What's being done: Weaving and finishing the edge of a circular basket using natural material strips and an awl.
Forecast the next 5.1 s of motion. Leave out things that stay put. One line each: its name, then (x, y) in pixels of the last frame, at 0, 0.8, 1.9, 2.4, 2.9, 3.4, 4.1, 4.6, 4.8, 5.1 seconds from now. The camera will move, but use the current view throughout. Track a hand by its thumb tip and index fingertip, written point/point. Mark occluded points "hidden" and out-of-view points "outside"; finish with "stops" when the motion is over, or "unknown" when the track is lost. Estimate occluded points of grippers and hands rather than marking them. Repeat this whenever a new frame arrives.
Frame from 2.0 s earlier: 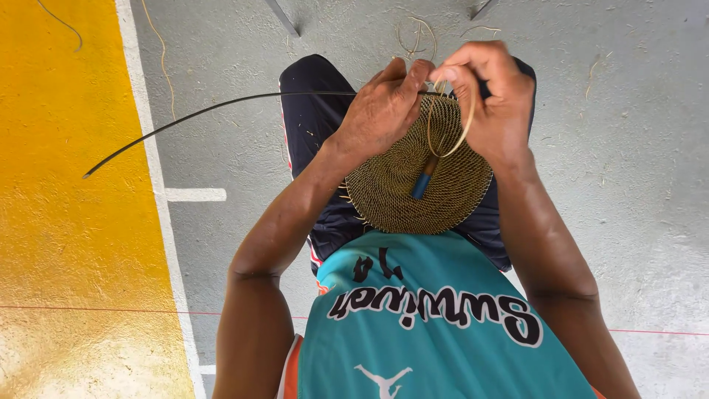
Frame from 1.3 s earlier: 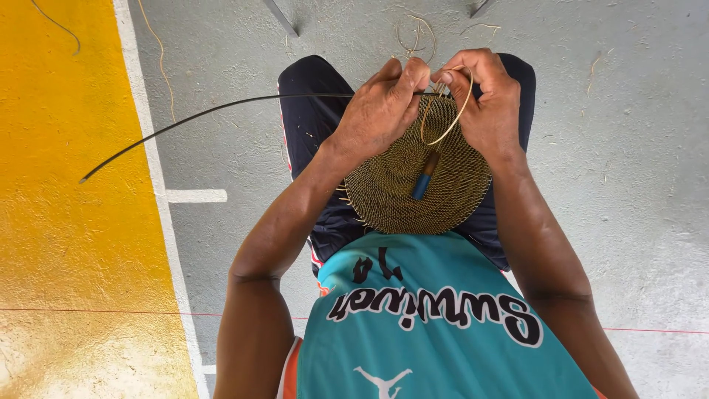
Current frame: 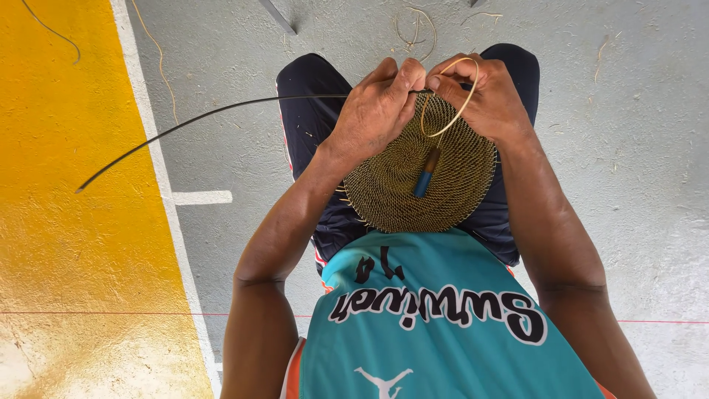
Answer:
pale weaving strip: (460, 113) (457, 105) (460, 88) (431, 130) (436, 157) (463, 159) (472, 141) (542, 19) (478, 12) (461, 11)
long dark cane strip: (227, 107) (231, 108) (232, 99) (239, 103) (181, 35) (214, 113) (231, 96) (220, 100) (224, 92) (227, 85)
left hand: (413, 94)/(415, 81) (416, 95)/(417, 82) (418, 98)/(437, 84) (422, 96)/(433, 81) (423, 87)/(441, 70) (409, 105)/(388, 89) (421, 91)/(420, 84) (421, 101)/(435, 88) (416, 100)/(440, 80) (415, 94)/(444, 78)
right hand: (431, 81)/(430, 81) (430, 84)/(432, 87) (440, 76)/(446, 71) (421, 158)/(412, 160) (455, 102)/(470, 84) (443, 99)/(456, 99) (438, 112)/(453, 98) (453, 89)/(456, 86) (453, 69)/(459, 69) (450, 77)/(458, 70)

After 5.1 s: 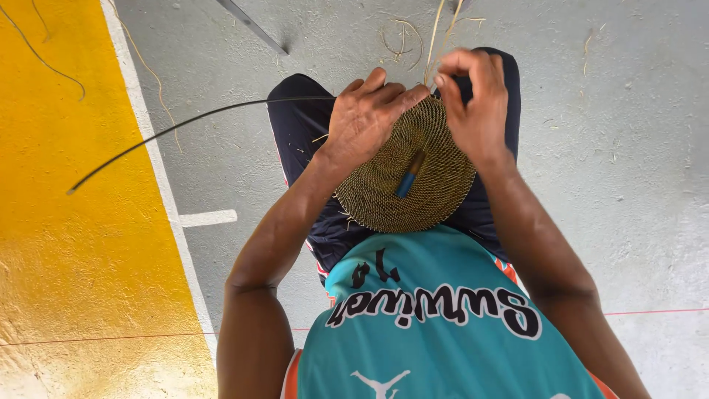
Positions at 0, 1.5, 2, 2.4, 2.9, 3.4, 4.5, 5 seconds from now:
pale weaving strip: (435, 24) (415, 207) (455, 165) (460, 159) (452, 146) (477, 139) (469, 112) (494, 41)
long dark cane strip: (219, 110) (213, 107) (210, 116) (214, 116) (214, 116) (213, 114) (217, 118) (206, 118)
left hand: (399, 105)/(425, 88) (389, 94)/(406, 83) (398, 111)/(412, 84) (400, 111)/(412, 89) (400, 112)/(413, 88) (402, 112)/(416, 89) (413, 108)/(411, 101) (413, 113)/(415, 105)
right hand: (431, 86)/(438, 79) (441, 199)/(452, 195) (452, 78)/(462, 66) (442, 84)/(449, 76) (442, 85)/(444, 80) (426, 97)/(427, 94) (434, 115)/(438, 107) (430, 102)/(433, 103)

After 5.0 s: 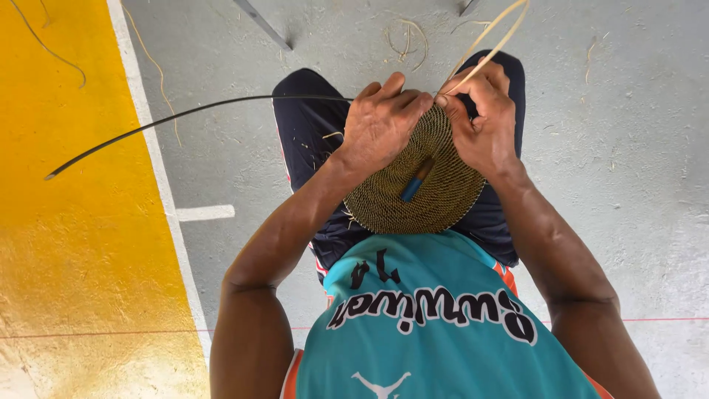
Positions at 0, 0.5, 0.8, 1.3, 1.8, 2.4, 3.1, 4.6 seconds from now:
pale weaving strip: (507, 35) (453, 38) (451, 35) (415, 223) (433, 159) (471, 144) (481, 117) (448, 31)
long dark cane strip: (211, 104) (216, 100) (223, 100) (231, 104) (211, 102) (218, 108) (212, 104) (219, 93)
left hand: (421, 107)/(423, 99) (414, 102)/(427, 90) (415, 98)/(424, 86) (415, 96)/(425, 84) (405, 100)/(422, 68) (405, 98)/(418, 72) (408, 98)/(421, 72) (402, 92)/(405, 81)
right hand: (439, 96)/(443, 97) (440, 103)/(442, 97) (424, 116)/(421, 116) (369, 341)/(379, 366) (442, 76)/(442, 70) (433, 86)/(432, 82) (429, 86)/(428, 86) (411, 99)/(413, 95)

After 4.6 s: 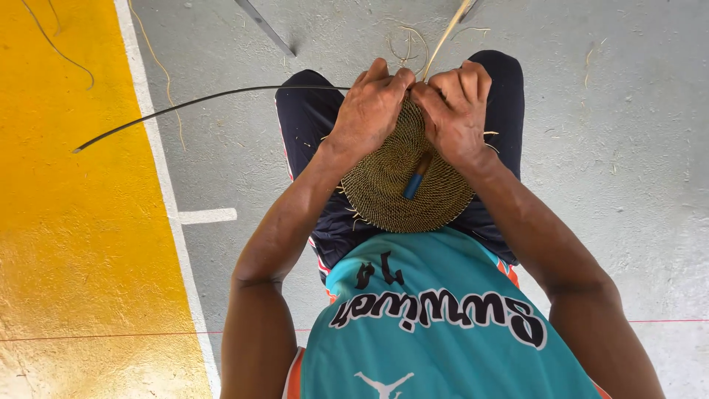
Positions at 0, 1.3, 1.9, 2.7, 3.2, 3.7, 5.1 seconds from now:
pale weaving strip: (449, 30) (426, 141) (471, 152) (472, 138) (477, 151) (491, 137) (441, 101)
long dark cane strip: (222, 94) (204, 73) (214, 101) (215, 99) (215, 102) (216, 101) (212, 68)
left hand: (404, 92)/(406, 81) (406, 92)/(412, 84) (410, 102)/(419, 80) (413, 103)/(423, 78) (413, 105)/(425, 78) (417, 108)/(426, 81) (417, 96)/(429, 74)
right hand: (413, 99)/(414, 94) (473, 74)/(475, 55) (449, 75)/(452, 66) (438, 83)/(442, 72) (430, 94)/(433, 86) (430, 99)/(433, 94) (448, 110)/(459, 95)

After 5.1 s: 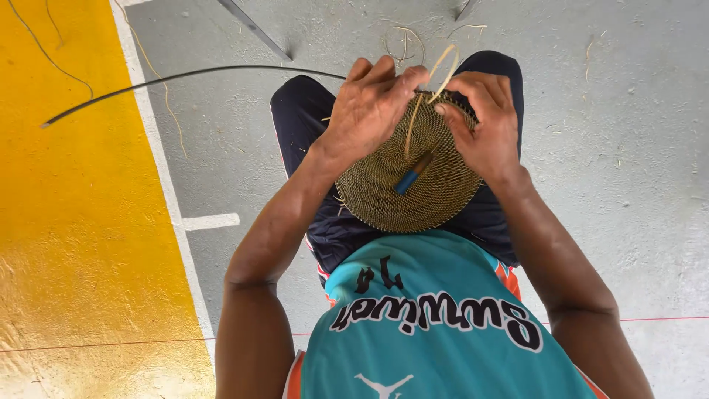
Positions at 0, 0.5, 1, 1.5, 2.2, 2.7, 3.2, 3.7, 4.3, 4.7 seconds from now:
pale weaving strip: (432, 98) (435, 107) (442, 100) (438, 98) (436, 93) (440, 92) (420, 158) (451, 135) (458, 123) (466, 115)
long dark cane strip: (205, 70) (254, 175) (256, 172) (245, 118) (237, 112) (243, 113) (231, 108) (236, 117) stops
left hand: (408, 93)/(419, 71) (415, 120)/(376, 115) (413, 118)/(393, 105) (414, 109)/(409, 102) (412, 111)/(438, 94) (409, 112)/(436, 91) (400, 102)/(404, 87) (404, 106)/(400, 97) stops
right hand: (440, 107)/(449, 91) (440, 124)/(446, 114) (439, 121)/(445, 116) (437, 120)/(445, 107) (436, 90)/(443, 89) (399, 162)/(398, 161) (460, 105)/(465, 93) (437, 77)/(446, 69) (426, 87)/(426, 91) (422, 92)/(423, 97)

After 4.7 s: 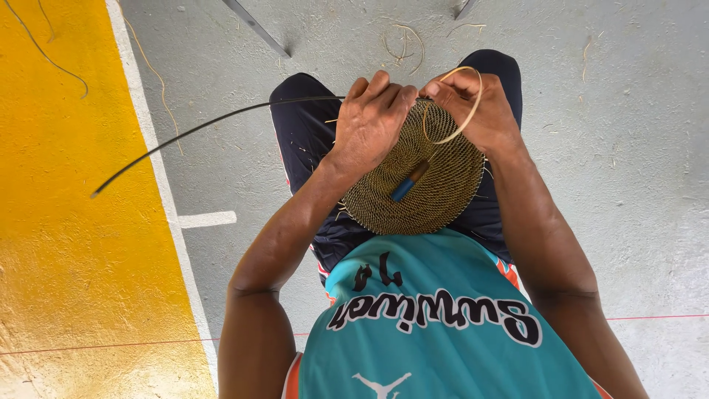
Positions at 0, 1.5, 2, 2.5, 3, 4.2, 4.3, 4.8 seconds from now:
pale weaving strip: (472, 113) (407, 173) (383, 123) (439, 121) (447, 103) (428, 39) (421, 37) (422, 75)
long dark cane strip: (233, 113) (222, 119) (220, 122) (222, 130) (221, 130) (219, 122) (219, 122) (225, 120)
left hand: (410, 102)/(408, 92) (408, 99)/(397, 99) (397, 106)/(403, 84) (395, 97)/(397, 83) (397, 98)/(399, 81) (393, 97)/(391, 93) (394, 97)/(391, 94) (399, 100)/(389, 100)
right hand: (428, 88)/(429, 93) (367, 265)/(372, 279) (440, 72)/(435, 61) (423, 76)/(423, 70) (416, 85)/(415, 89) (406, 104)/(410, 95) (406, 103)/(409, 97) (398, 137)/(399, 125)

